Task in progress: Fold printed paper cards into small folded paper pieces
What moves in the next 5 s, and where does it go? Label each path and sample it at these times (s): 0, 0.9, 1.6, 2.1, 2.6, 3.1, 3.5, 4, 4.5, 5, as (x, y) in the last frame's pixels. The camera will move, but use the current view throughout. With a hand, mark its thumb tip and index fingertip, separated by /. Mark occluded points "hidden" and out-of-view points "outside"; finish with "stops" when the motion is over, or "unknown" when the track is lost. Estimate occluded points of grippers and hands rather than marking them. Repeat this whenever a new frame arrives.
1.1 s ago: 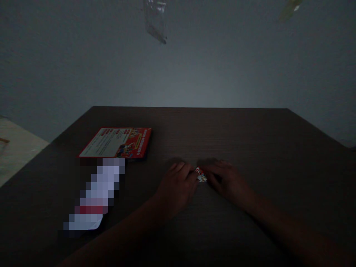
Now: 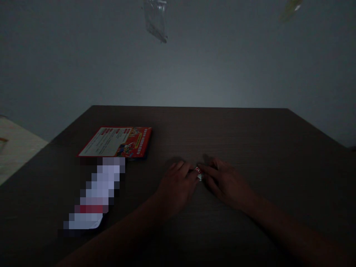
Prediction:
left hand: (198, 179)/(200, 174) (198, 179)/(200, 174) (199, 180)/(199, 177) (198, 180)/(199, 175) (198, 179)/(198, 176) (198, 178)/(198, 175) (200, 177)/(196, 173) (198, 177)/(196, 172) (193, 178)/(196, 172) (186, 180)/(189, 173)

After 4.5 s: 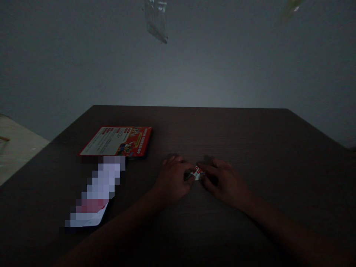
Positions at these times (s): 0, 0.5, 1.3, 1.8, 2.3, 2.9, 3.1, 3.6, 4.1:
folded red and white printed paper: (197, 174) (196, 174) (198, 172) (200, 174) (202, 170) (206, 174) stops
left hand: (193, 177)/(196, 171) (186, 178)/(189, 172) (193, 181)/(193, 173) (200, 182)/(197, 170) (204, 178)/(199, 164) (206, 182)/(207, 181) (205, 180)/(208, 178) (205, 180)/(204, 184) (205, 182)/(205, 183)
right hand: (205, 178)/(198, 166) (205, 178)/(198, 166) (206, 176)/(203, 171) (207, 179)/(209, 171) (207, 181)/(207, 180) (207, 183)/(209, 183) (206, 182)/(205, 179) (208, 179)/(210, 184) (211, 181)/(212, 189)

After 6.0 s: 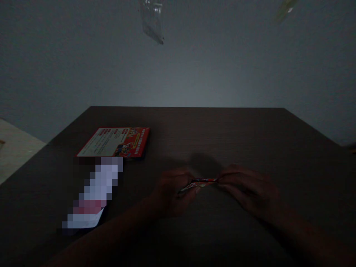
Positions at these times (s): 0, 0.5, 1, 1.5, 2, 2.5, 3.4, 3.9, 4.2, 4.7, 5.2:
folded red and white printed paper: (199, 182) (199, 182) (202, 181) (201, 179) (201, 178) (203, 181) (203, 182) (201, 186) (201, 188) (204, 177) (204, 177)
left hand: (198, 189)/(197, 193) (198, 188)/(198, 192) (200, 188)/(197, 193) (203, 189)/(203, 193) (202, 187)/(200, 194) (202, 185)/(201, 196) (198, 175)/(186, 196) (197, 172)/(194, 189) (197, 171)/(192, 190) (202, 187)/(198, 162) (203, 188)/(201, 167)
right hand: (223, 186)/(217, 185) (218, 191)/(217, 178) (214, 188)/(215, 190) (217, 185)/(218, 195) (218, 180)/(221, 198) (217, 180)/(219, 197) (219, 179)/(227, 200) (217, 181)/(227, 202) (218, 185)/(225, 204) (216, 172)/(223, 190) (211, 184)/(216, 188)

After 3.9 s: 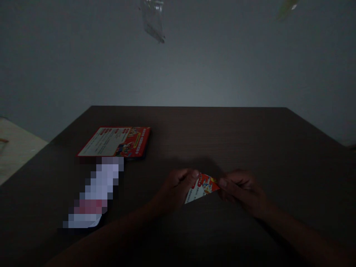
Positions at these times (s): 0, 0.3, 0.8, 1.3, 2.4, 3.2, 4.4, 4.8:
folded red and white printed paper: (202, 186) (202, 188) (205, 177) (205, 177) (207, 176) (205, 176) (210, 178) (210, 178)
left hand: (198, 172)/(194, 189) (198, 171)/(193, 190) (203, 187)/(199, 161) (204, 188)/(202, 167) (204, 187)/(202, 169) (201, 180)/(198, 166) (197, 174)/(202, 170) (197, 174)/(201, 168)
right hand: (219, 181)/(228, 202) (219, 185)/(226, 204) (218, 172)/(224, 191) (213, 185)/(217, 189) (212, 186)/(221, 191) (213, 182)/(219, 185) (214, 186)/(201, 185) (215, 189)/(203, 187)

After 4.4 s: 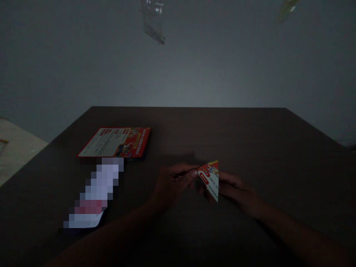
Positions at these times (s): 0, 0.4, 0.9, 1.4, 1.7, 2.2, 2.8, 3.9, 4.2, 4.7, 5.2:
folded red and white printed paper: (210, 178) (210, 178) (213, 180) (214, 182) (214, 181) (209, 175) (210, 177) (203, 181) (202, 182) (201, 179) (199, 179)
left hand: (197, 174)/(202, 171) (197, 174)/(201, 168) (201, 181)/(205, 174) (202, 180)/(206, 176) (202, 180)/(206, 176) (197, 172)/(201, 169) (196, 176)/(201, 173) (209, 199)/(205, 174) (209, 196)/(206, 179) (205, 188)/(203, 183) (205, 187)/(201, 185)
right hand: (214, 186)/(201, 185) (214, 189)/(203, 187) (215, 189)/(204, 189) (218, 193)/(204, 190) (219, 190)/(206, 191) (232, 195)/(214, 157) (227, 206)/(209, 161) (214, 198)/(211, 172) (213, 196)/(212, 175) (214, 190)/(212, 179) (213, 188)/(211, 183)

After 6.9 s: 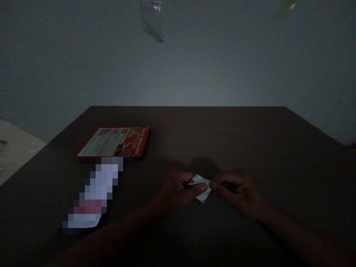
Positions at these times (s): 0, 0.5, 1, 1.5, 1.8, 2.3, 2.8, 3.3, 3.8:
folded red and white printed paper: (201, 187) (202, 181) (202, 182) (201, 180) (202, 178) (203, 182) (205, 183) (206, 183) (209, 182)
left hand: (207, 188)/(204, 192) (211, 209)/(202, 164) (209, 202)/(203, 165) (207, 194)/(204, 171) (203, 186)/(204, 175) (201, 180)/(203, 179) (203, 178)/(204, 180) (204, 182)/(207, 183) (207, 186)/(207, 191)
right hand: (212, 186)/(215, 197) (214, 179)/(216, 191) (212, 177)/(216, 191) (212, 176)/(213, 189) (214, 174)/(212, 185) (213, 185)/(208, 185) (215, 186)/(211, 189) (216, 186)/(212, 188) (217, 184)/(215, 190)

